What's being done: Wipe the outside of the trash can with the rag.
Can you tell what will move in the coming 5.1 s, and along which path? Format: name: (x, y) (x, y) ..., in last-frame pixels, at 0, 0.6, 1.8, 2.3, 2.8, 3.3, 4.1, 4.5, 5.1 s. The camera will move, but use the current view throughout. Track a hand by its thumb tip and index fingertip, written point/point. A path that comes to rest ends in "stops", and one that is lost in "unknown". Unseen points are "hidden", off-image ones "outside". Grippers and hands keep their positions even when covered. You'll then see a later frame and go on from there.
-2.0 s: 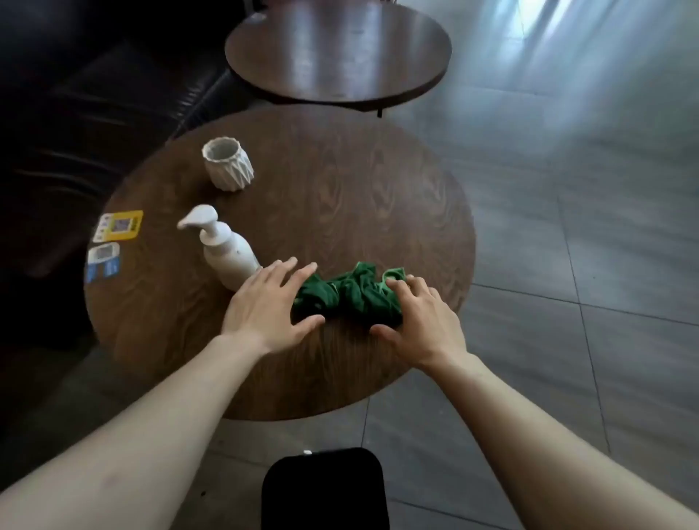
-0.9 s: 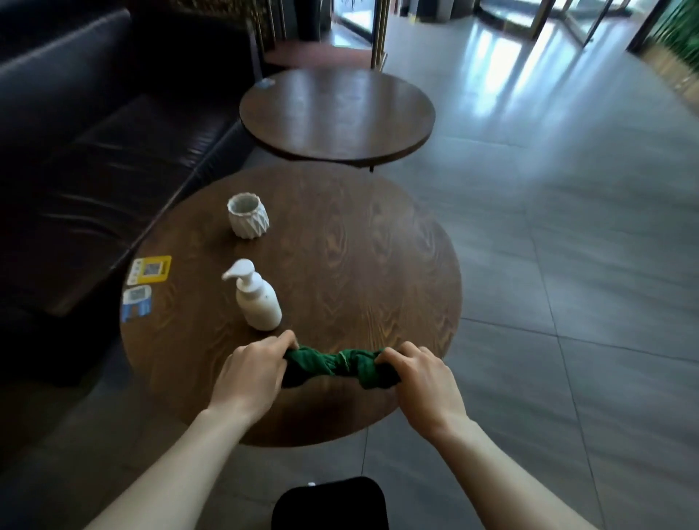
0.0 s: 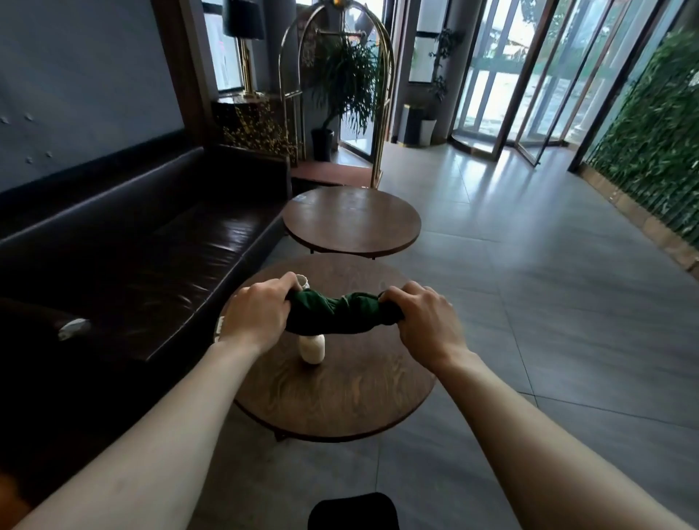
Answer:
green rag: (342, 313) (413, 372) outside outside outside outside outside outside outside
left hand: (287, 299)/(298, 291) (340, 360)/(354, 345) outside outside outside outside/(356, 528) outside outside outside
right hand: (398, 310)/(382, 295) (479, 357)/(456, 338) outside/(382, 516) outside/(362, 508) outside/(409, 508) outside/(459, 510) outside outside outside

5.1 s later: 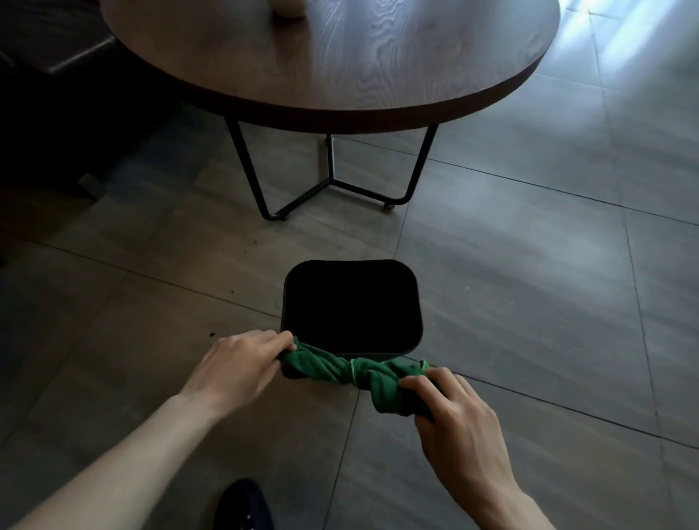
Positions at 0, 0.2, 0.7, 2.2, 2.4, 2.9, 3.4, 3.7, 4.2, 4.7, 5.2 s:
green rag: (356, 375) (358, 374) (371, 370) (413, 327) (396, 312) (349, 283) (343, 323) (354, 274) (350, 279) (341, 345) (349, 302)
black trash can: (352, 313) (352, 313) (352, 313) (344, 352) (343, 322) (343, 316) (344, 313) (343, 312) (343, 314) (348, 316) (345, 310)
left hand: (280, 360)/(292, 347) (283, 359)/(296, 349) (300, 366)/(310, 352) (310, 303)/(317, 298) (312, 291)/(320, 284) (311, 290)/(324, 259) stops
right hand: (424, 431)/(406, 395) (423, 426)/(403, 395) (430, 392)/(412, 376) (424, 332)/(426, 318) (404, 316)/(404, 303) (338, 307)/(332, 281) (349, 344)/(327, 338) (338, 301)/(327, 281) (346, 301)/(333, 285) (349, 361)/(329, 357) (333, 342)/(322, 311)

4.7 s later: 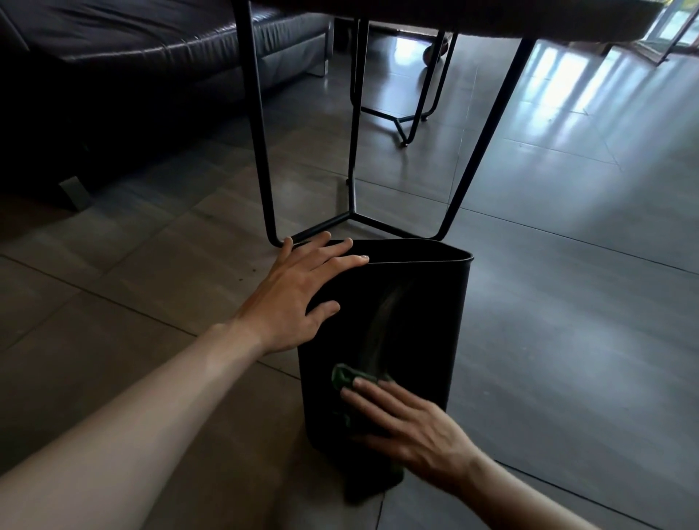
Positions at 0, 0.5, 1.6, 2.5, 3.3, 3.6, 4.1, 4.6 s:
green rag: (364, 404) (385, 329) (411, 296) (397, 279) (372, 422) (421, 289) (424, 293) (416, 305)
right hand: (376, 433)/(345, 423) (354, 396)/(344, 338) (417, 307)/(402, 280) (382, 316)/(373, 278) (380, 454)/(360, 446) (412, 318)/(401, 282) (412, 322)/(401, 288) (409, 332)/(394, 301)

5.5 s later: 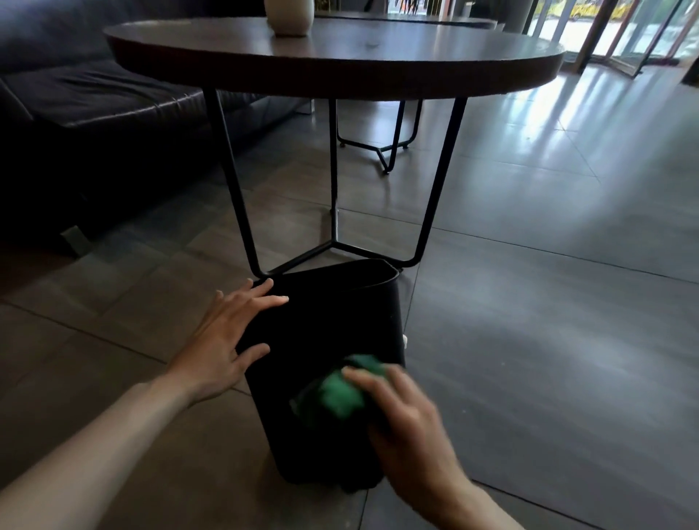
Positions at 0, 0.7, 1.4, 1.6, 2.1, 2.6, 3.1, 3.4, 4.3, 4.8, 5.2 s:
green rag: (344, 396) (387, 304) (433, 376) (437, 361) (362, 285) (327, 365) (307, 465) (347, 302) (293, 493) (306, 472) (351, 321)
black trash can: (328, 369) (309, 399) (337, 409) (352, 410) (336, 400) (331, 396) (329, 391) (331, 397) stops
left hand: (266, 345)/(282, 297) (224, 359)/(242, 318) (272, 319)/(286, 269) (345, 352)/(369, 296) (315, 316)/(333, 267) (295, 308)/(317, 267) (288, 311)/(312, 270) (295, 305)/(318, 268) (291, 316)/(315, 275) (294, 317)/(317, 275) (296, 329)/(306, 273)
right hand: (365, 410)/(345, 369) (408, 315)/(364, 299) (389, 356)/(379, 333) (385, 323)/(378, 301) (358, 309)/(353, 281) (325, 410)/(308, 398) (312, 523)/(304, 507) (323, 367)/(307, 322) (314, 527)/(298, 514) (331, 510)/(314, 499) (332, 380)/(318, 340)

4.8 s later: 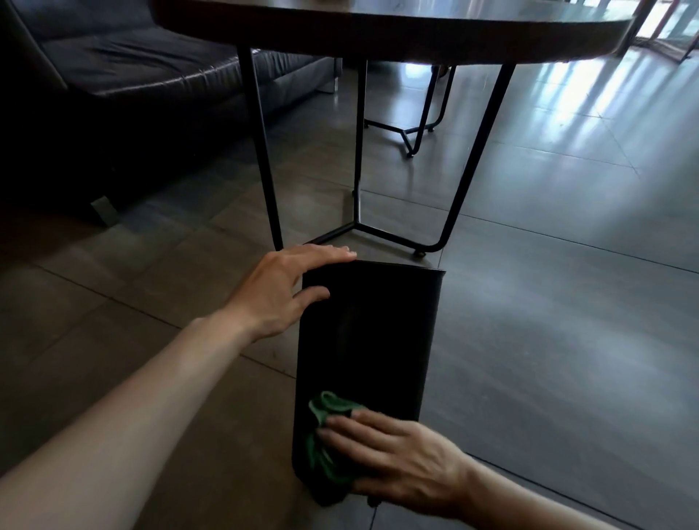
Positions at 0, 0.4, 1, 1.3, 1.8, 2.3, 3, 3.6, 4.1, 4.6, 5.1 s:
green rag: (333, 443) (385, 297) (348, 386) (353, 366) (366, 455) (533, 283) (468, 315) (436, 283) (381, 435) (396, 373) (403, 305)
black trash can: (366, 372) (366, 374) (362, 375) (358, 375) (359, 378) (327, 385) (345, 385) (354, 388) (353, 387) (349, 382) (352, 381)
left hand: (328, 290)/(354, 249) (330, 302)/(343, 246) (328, 301)/(345, 248) (320, 303)/(336, 249) (317, 309)/(334, 256) (264, 318)/(276, 285) (288, 293)/(308, 258) (323, 350)/(340, 283) (321, 342)/(335, 276) stops
right hand: (357, 480)/(341, 469) (364, 354)/(353, 314) (336, 440)/(320, 434) (365, 403)/(348, 393) (367, 500)/(356, 498) (514, 227)/(515, 235) (423, 324)/(423, 310) (416, 279)/(431, 239) (395, 467)/(369, 455) (364, 427)/(343, 401) (372, 350)/(367, 315)

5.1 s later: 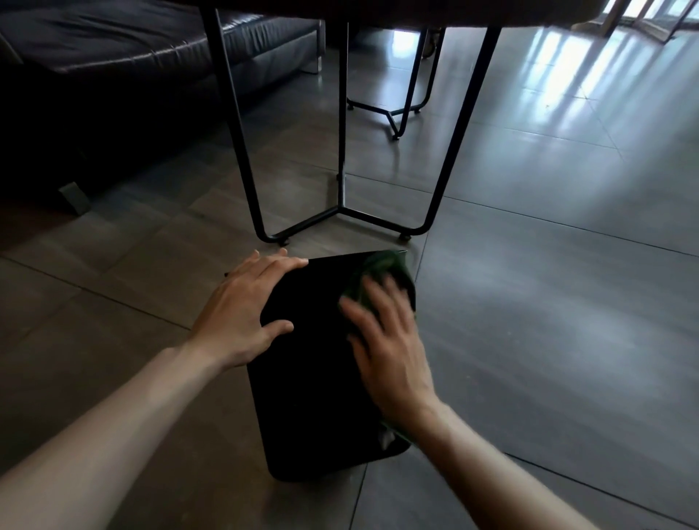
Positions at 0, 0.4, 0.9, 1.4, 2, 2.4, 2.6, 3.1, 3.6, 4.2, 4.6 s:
green rag: (382, 286) (382, 296) (373, 304) (353, 364) (403, 246) (369, 362) (373, 303) (368, 323) (417, 353) (418, 371) (406, 351)
black trash can: (330, 364) (332, 366) (332, 368) (331, 367) (332, 369) (331, 368) (331, 368) (331, 371) stops
left hand: (294, 325)/(306, 256) (298, 327)/(313, 258) (299, 332)/(314, 261) (299, 329)/(310, 260) (302, 328)/(314, 260) (300, 324)/(311, 255) (297, 324)/(306, 256) (303, 332)/(313, 263) (303, 336)/(313, 267) (304, 341)/(315, 272) (305, 341)/(316, 272)
right hand: (351, 333)/(345, 298) (364, 325)/(357, 288) (361, 347)/(344, 312) (352, 407)/(319, 381) (386, 258)/(407, 224) (365, 444)/(338, 382) (370, 347)/(359, 308) (359, 368)/(351, 331) (403, 355)/(426, 331) (407, 369)/(427, 347) (379, 364)/(399, 344)

